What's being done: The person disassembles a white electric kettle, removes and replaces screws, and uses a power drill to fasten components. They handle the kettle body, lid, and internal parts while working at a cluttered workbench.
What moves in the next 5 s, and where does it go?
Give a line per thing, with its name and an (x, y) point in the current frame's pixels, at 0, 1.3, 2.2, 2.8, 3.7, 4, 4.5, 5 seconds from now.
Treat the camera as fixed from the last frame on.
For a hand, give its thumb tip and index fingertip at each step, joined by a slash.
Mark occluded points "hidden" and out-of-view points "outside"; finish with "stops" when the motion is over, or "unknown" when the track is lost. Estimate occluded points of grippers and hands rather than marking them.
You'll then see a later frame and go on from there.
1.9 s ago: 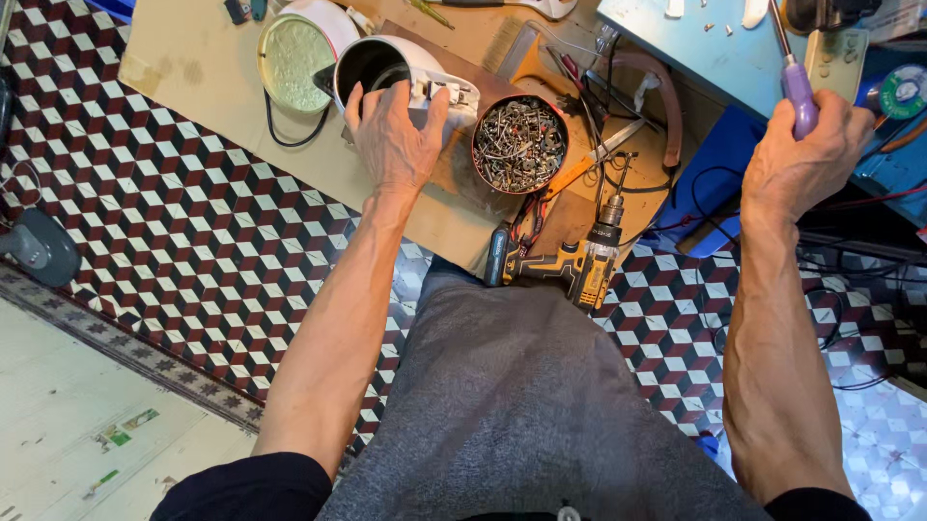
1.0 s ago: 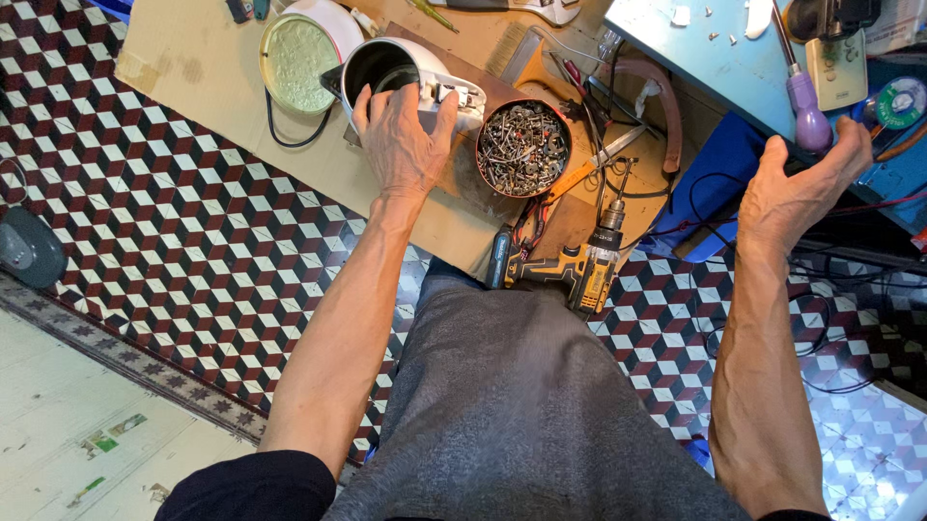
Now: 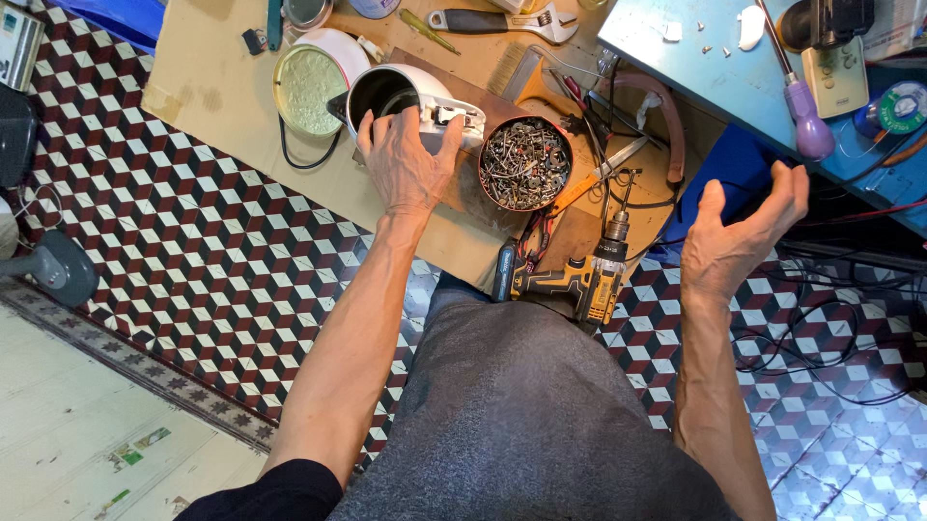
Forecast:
round gold tin lid: (313, 91) (313, 91) (339, 117) (310, 110) (278, 111) (268, 112) (255, 99) (255, 99)
left hand: (460, 124)/(426, 122) (452, 135)/(415, 95) (311, 127)/(304, 125) (278, 123)/(275, 125) (259, 131)/(253, 128) (246, 128)/(238, 129) (328, 119)/(333, 103) (468, 148)/(492, 140)
right hand: (710, 191)/(772, 171) (570, 237)/(584, 205) (491, 220)/(520, 183) (490, 240)/(501, 214) (455, 218)/(464, 195) (448, 217)/(458, 190) (473, 232)/(497, 212) (529, 248)/(551, 229)

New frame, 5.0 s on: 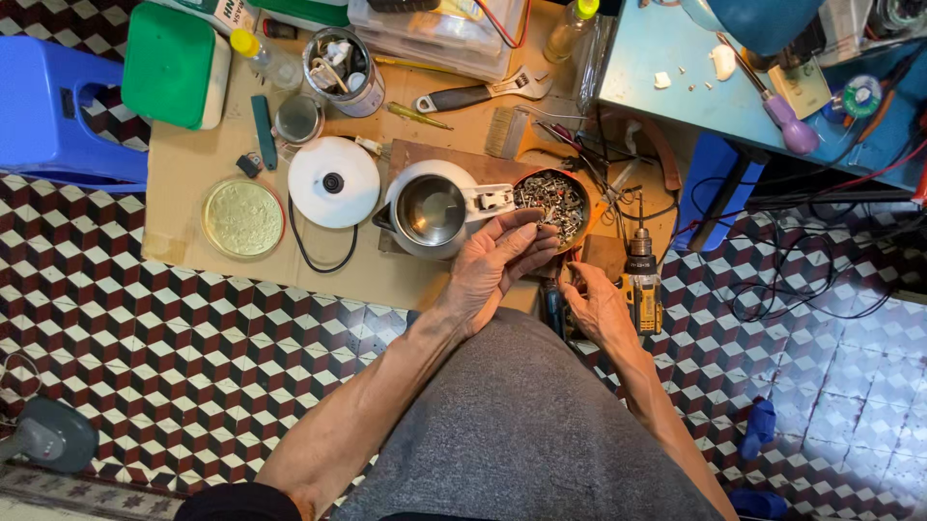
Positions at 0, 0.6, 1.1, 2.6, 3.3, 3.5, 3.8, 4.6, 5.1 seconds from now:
left hand: (525, 230)/(537, 215) (555, 221)/(568, 210) (570, 219)/(580, 220) (392, 211)/(358, 193) (378, 203)/(359, 185) (350, 233)/(359, 246) (347, 251)/(347, 241) (365, 189)/(368, 178) (376, 180)/(358, 158)
right hand: (561, 284)/(571, 262) (579, 280)/(586, 256) (591, 280)/(600, 257) (494, 218)/(497, 181) (534, 229)/(546, 186) (574, 208)/(574, 218) (540, 224)/(567, 169) (496, 250)/(510, 195) (620, 227)/(633, 209)

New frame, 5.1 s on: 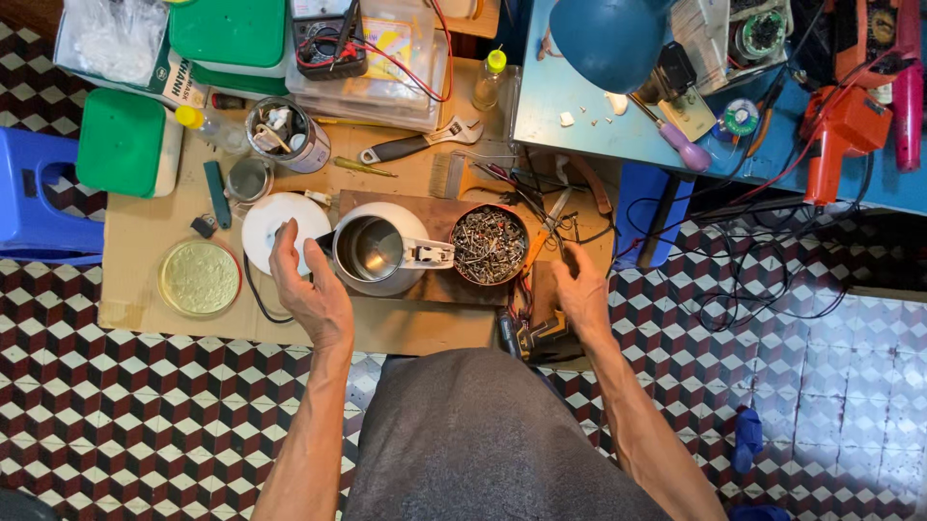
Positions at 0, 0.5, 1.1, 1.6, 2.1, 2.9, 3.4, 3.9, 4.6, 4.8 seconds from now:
curved pink handle cover: (594, 177) (584, 177) (628, 178) (593, 237) (540, 263) (512, 249) stops
small white plastic clip: (566, 119) (566, 119) (566, 119) (566, 119) (566, 119) (564, 126) (515, 203) (457, 294) (407, 290) (395, 291)
left hand: (310, 243)/(294, 224) (411, 325)/(392, 305) (549, 301)/(546, 284) (600, 239)/(594, 245) (556, 301)/(545, 286) (505, 269)/(498, 244) (527, 280)/(519, 242) (455, 309)/(450, 283) (394, 303)/(391, 263) (390, 299)/(382, 257)
right hand: (558, 261)/(570, 244) (596, 199)/(608, 203) (648, 220)/(645, 217) (644, 302)/(647, 277) (594, 245)/(598, 224) (556, 130)/(574, 126) (529, 253)/(520, 256) (505, 293)/(492, 285) (425, 302)/(418, 285) (407, 303)/(406, 287)

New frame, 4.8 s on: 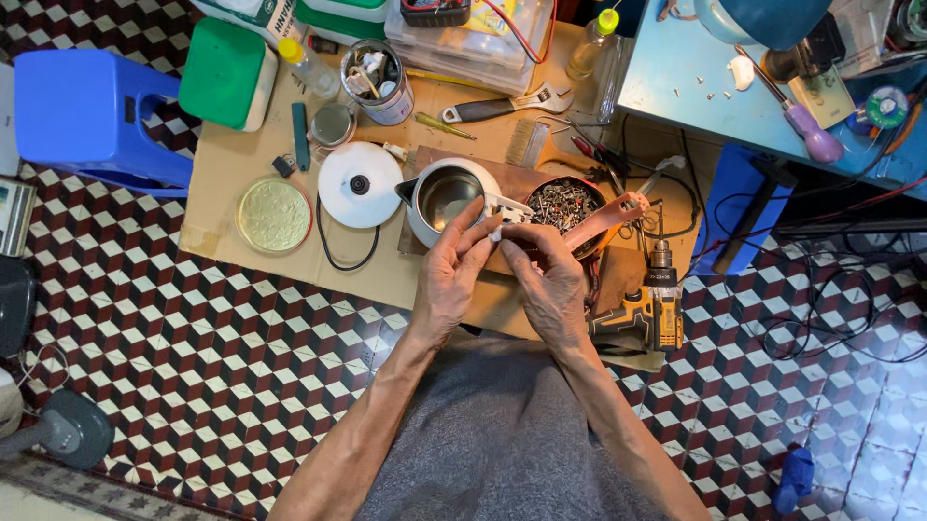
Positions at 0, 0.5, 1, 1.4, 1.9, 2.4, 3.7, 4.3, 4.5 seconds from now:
small white plastic clip: (495, 233) (498, 224) (506, 225) (499, 207) (497, 206) (498, 208) (495, 211) (501, 210) (504, 211)
left hand: (487, 241)/(482, 200) (483, 236)/(493, 215) (481, 238)/(488, 219) (481, 222)/(482, 194) (487, 220)/(489, 193) (486, 220)/(493, 195) (488, 222)/(487, 198) (492, 220)/(494, 202) (495, 221)/(494, 203)
right hand: (508, 246)/(508, 231) (493, 259)/(498, 232) (511, 242)/(521, 223) (510, 215)/(512, 201) (500, 218)/(505, 200) (497, 220)/(503, 199) (502, 207)/(504, 201) (508, 213)/(507, 205) (513, 228)/(510, 210)

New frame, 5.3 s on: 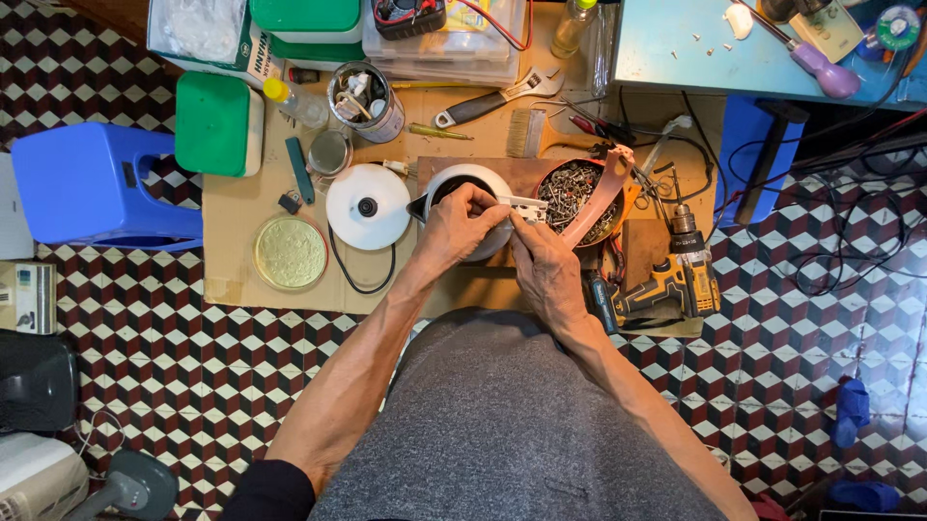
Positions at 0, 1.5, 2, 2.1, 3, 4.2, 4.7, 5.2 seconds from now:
white oval switch lever: (739, 20) (715, 24) (568, 188) (540, 211) (520, 207) (524, 205) (500, 202) (500, 202)
left hand: (505, 208)/(491, 206) (516, 258)/(483, 247) (504, 248)/(488, 235) (502, 235)/(487, 218) (506, 235)/(491, 211) (520, 223)/(493, 212) (515, 212)/(483, 212) (527, 217)/(486, 212)
right hand: (514, 237)/(514, 212) (714, 38)/(733, 37) (591, 203)/(597, 185) (563, 225)/(565, 208) (532, 226)/(531, 207) (534, 230)/(536, 193) (617, 243)/(632, 208) (617, 200)/(626, 174)

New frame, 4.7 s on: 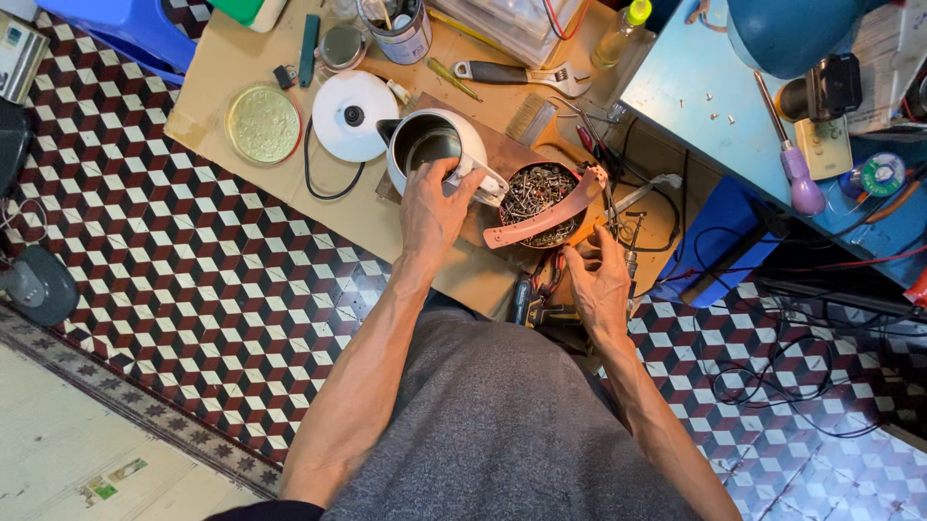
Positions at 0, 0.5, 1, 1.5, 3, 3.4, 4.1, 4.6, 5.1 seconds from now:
curved pink handle cover: (552, 219) (552, 219) (553, 217) (571, 234) (487, 177) (478, 167) (424, 127) (381, 90) (387, 84)
left hand: (483, 175)/(456, 164) (491, 183)/(458, 164) (498, 187)/(458, 167) (499, 205)/(464, 157) (459, 174)/(461, 161) (456, 187)/(452, 174) (423, 156)/(423, 152) (412, 139)/(419, 130) (414, 134)/(423, 125)
right hand: (567, 251)/(596, 226) (588, 215)/(608, 198) (582, 195)/(585, 183) (606, 192)/(612, 175) (505, 204)/(514, 167) (504, 198)/(512, 159) (464, 183)/(478, 139) (440, 162)/(461, 122) (446, 159)/(468, 120)

